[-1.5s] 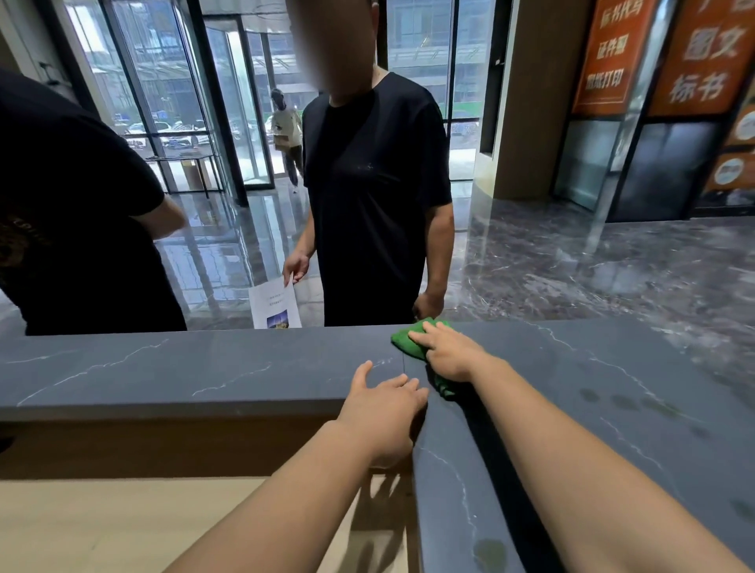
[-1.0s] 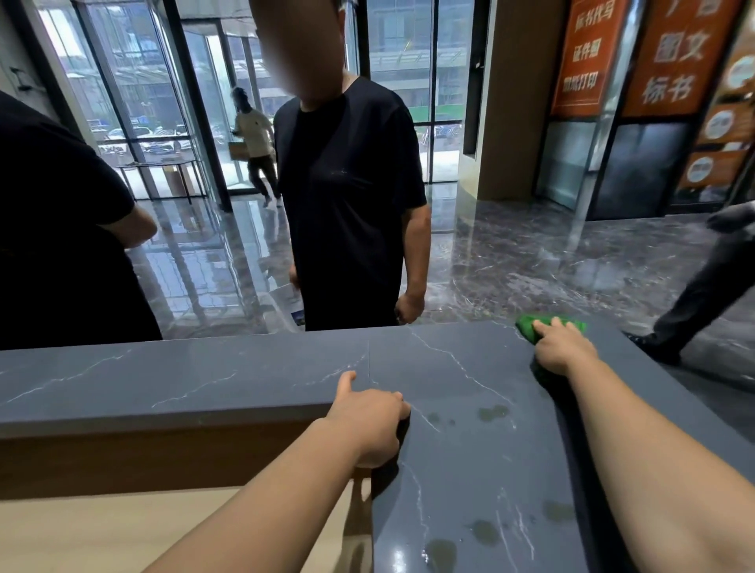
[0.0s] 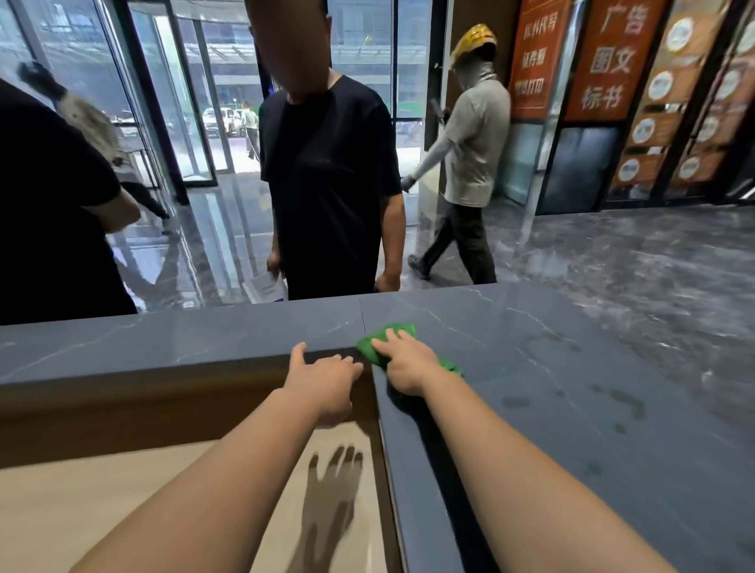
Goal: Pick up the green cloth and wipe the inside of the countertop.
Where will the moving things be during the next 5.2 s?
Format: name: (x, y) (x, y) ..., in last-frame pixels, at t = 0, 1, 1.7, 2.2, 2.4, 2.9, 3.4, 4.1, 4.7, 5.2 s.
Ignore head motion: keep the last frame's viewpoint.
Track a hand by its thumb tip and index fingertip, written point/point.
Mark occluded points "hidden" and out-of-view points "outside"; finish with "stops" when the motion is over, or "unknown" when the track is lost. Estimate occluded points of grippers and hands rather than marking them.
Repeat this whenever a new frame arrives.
green cloth: (392, 345) (525, 320) (506, 292) (468, 295) (467, 293) (537, 310) (508, 349) (524, 390) (659, 397) (553, 449)
left hand: (338, 389)/(361, 356) (465, 363)/(467, 350) (475, 362)/(475, 355) (467, 359)/(476, 343) (467, 362)/(477, 341) (459, 365)/(471, 337) (473, 390)/(479, 354) (481, 437)/(492, 408) (570, 485)/(527, 450) (585, 552)/(526, 484)
right hand: (399, 359)/(373, 333) (545, 332)/(523, 307) (521, 303)/(501, 283) (467, 301)/(450, 288) (485, 299)/(463, 283) (537, 319)/(515, 296) (519, 362)/(491, 332) (521, 409)/(493, 369) (658, 411)/(625, 371) (573, 474)/(534, 420)

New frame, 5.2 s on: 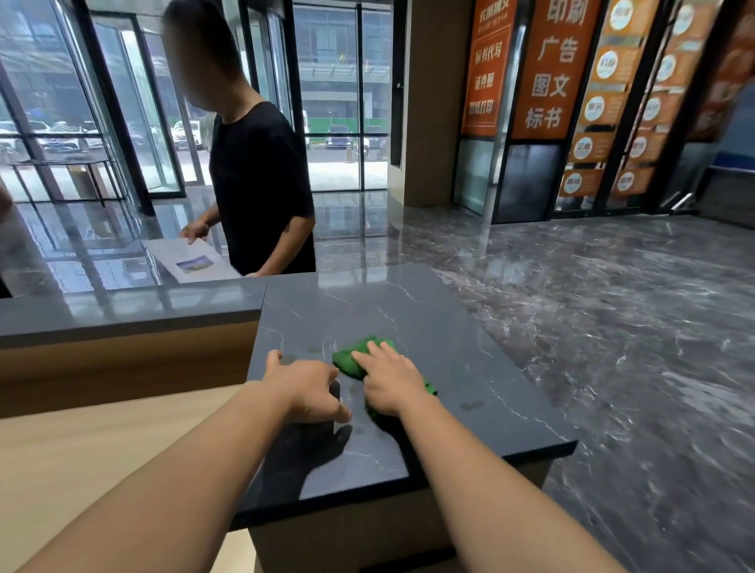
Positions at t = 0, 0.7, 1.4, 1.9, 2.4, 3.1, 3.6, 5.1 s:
green cloth: (366, 360) (386, 382) (480, 394) (433, 367) (402, 322) (267, 321) (375, 314) (288, 347)
left hand: (351, 406)/(335, 379) (352, 439)/(335, 398) (377, 440)/(356, 403) (358, 407)/(354, 372) (293, 342)/(298, 316) (236, 322)/(252, 331) (234, 333)/(250, 351) (222, 336)/(244, 362)
right hand: (374, 374)/(358, 344) (369, 397)/(364, 362) (463, 399)/(461, 365) (441, 380)/(427, 350) (394, 328)/(393, 304) (258, 341)/(246, 319) (382, 321)/(371, 303) (268, 357)/(268, 328)

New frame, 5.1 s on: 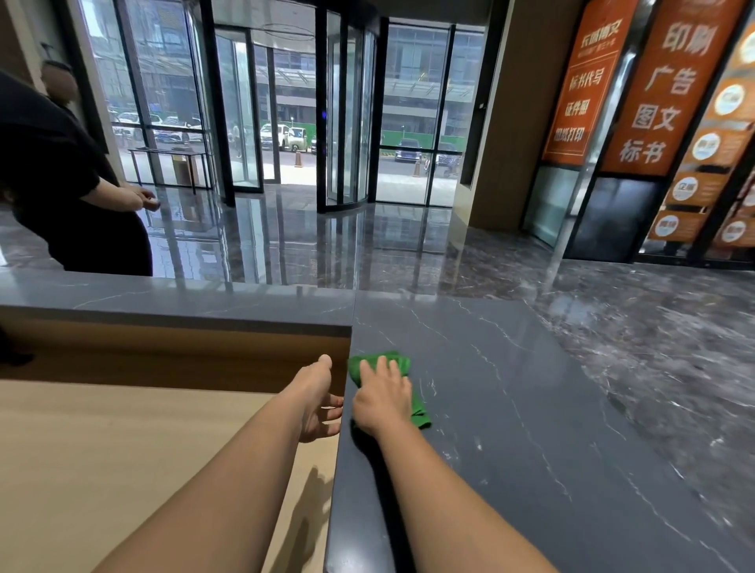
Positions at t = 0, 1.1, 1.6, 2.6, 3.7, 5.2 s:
green cloth: (386, 378) (417, 400) (363, 413) (412, 423) (413, 461) (342, 455)
left hand: (327, 357)/(342, 387) (318, 377)/(324, 402) (317, 384)/(338, 418) (318, 382)/(323, 417) (318, 407)/(338, 461) (287, 405)/(319, 490)
right hand: (366, 386)/(367, 353) (398, 409)/(397, 373) (363, 431)/(345, 395) (384, 426)/(397, 384) (387, 468)/(399, 417) (318, 495)/(311, 455)

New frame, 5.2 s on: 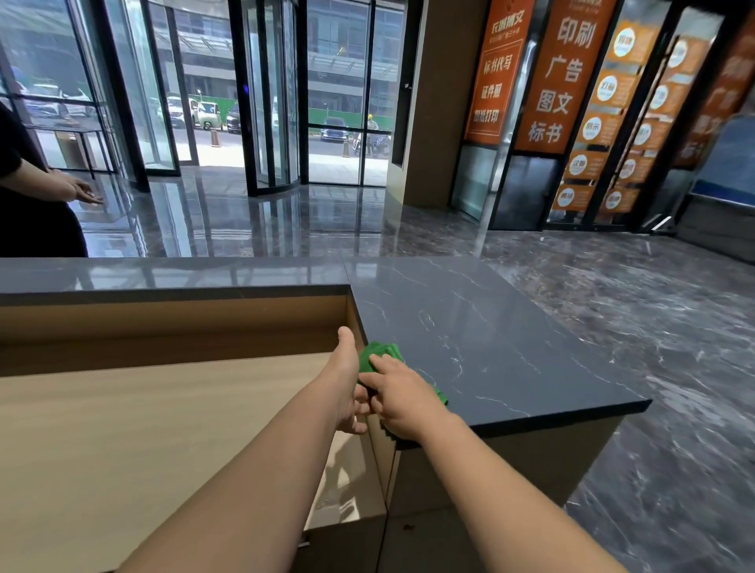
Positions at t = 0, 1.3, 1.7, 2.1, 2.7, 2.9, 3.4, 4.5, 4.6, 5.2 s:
green cloth: (385, 364) (359, 290) (358, 282) (363, 302) (385, 363) (391, 382) (414, 401) (539, 400) (563, 398) (611, 389)
left hand: (345, 327)/(381, 382) (338, 277)/(358, 299) (335, 274)/(355, 290) (338, 293)/(361, 316) (350, 350)/(381, 381) (351, 366)/(383, 397) (383, 342)/(398, 366) (547, 424)/(527, 378) (570, 418)/(550, 381) (614, 407)/(598, 381)
right hand: (373, 392)/(357, 371) (357, 311)/(343, 302) (358, 302)/(340, 293) (362, 327)/(342, 316) (383, 397)/(361, 379) (386, 414)/(368, 399) (434, 384)/(404, 370) (546, 426)/(519, 378) (573, 422)/(545, 379) (620, 414)/(588, 373)

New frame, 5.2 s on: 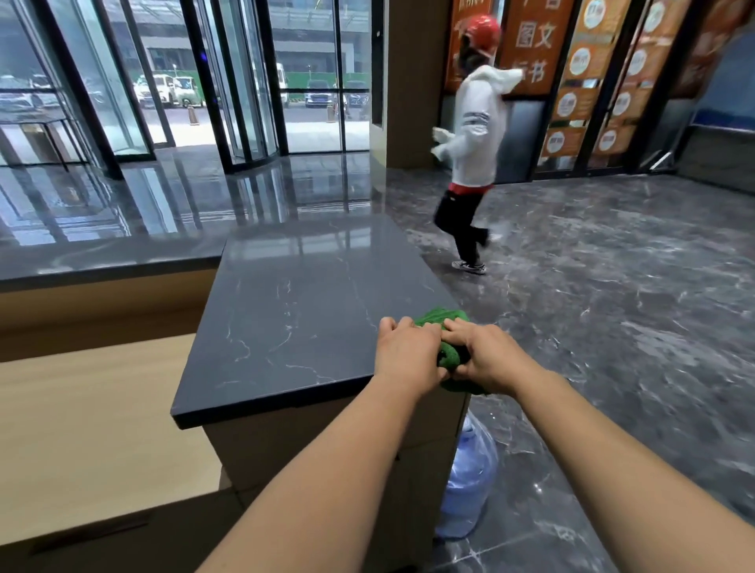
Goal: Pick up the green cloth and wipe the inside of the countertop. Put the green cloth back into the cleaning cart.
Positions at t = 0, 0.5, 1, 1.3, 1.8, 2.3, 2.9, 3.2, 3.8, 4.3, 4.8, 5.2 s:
green cloth: (446, 345) (352, 365) (242, 386) (200, 392) (179, 388) (155, 382) (242, 373) (389, 416) outside outside outside outside
left hand: (444, 363)/(433, 337) (340, 383)/(331, 357) (210, 411)/(217, 366) (145, 391)/(161, 359) (159, 367)/(150, 375) (118, 346)/(126, 339) (225, 337)/(204, 339) (384, 392)/(355, 395) outside unknown
right hand: (452, 371)/(429, 329) (345, 392)/(334, 340) (216, 417)/(219, 352) (179, 425)/(181, 358) (147, 424)/(151, 365) (150, 351)/(163, 326) (244, 344)/(266, 348) (407, 420)/(437, 401) outside unknown

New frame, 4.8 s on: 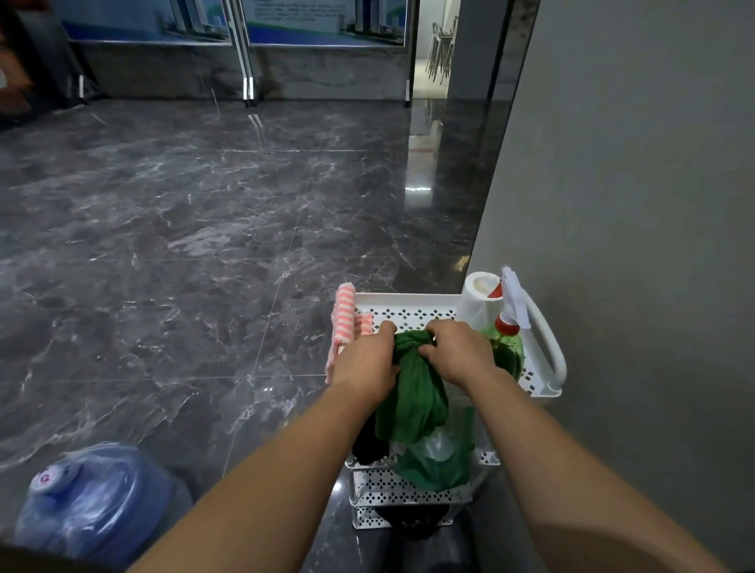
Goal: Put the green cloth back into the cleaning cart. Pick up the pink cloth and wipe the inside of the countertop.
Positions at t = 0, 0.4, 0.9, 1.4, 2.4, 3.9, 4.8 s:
green cloth: (413, 388) (415, 404) (413, 402) (402, 403) (402, 403) hidden hidden
pink and white zigzag cloth: (346, 325) (346, 325) (346, 325) (346, 325) (315, 294) hidden hidden
left hand: (393, 363)/(390, 335) (405, 390)/(401, 378) (403, 391)/(397, 372) (325, 329)/(323, 319) (240, 349)/(231, 342) unknown
right hand: (420, 343)/(428, 343) (427, 374)/(416, 352) (424, 398)/(416, 379) (364, 312)/(381, 332) (309, 275)/(334, 279) unknown

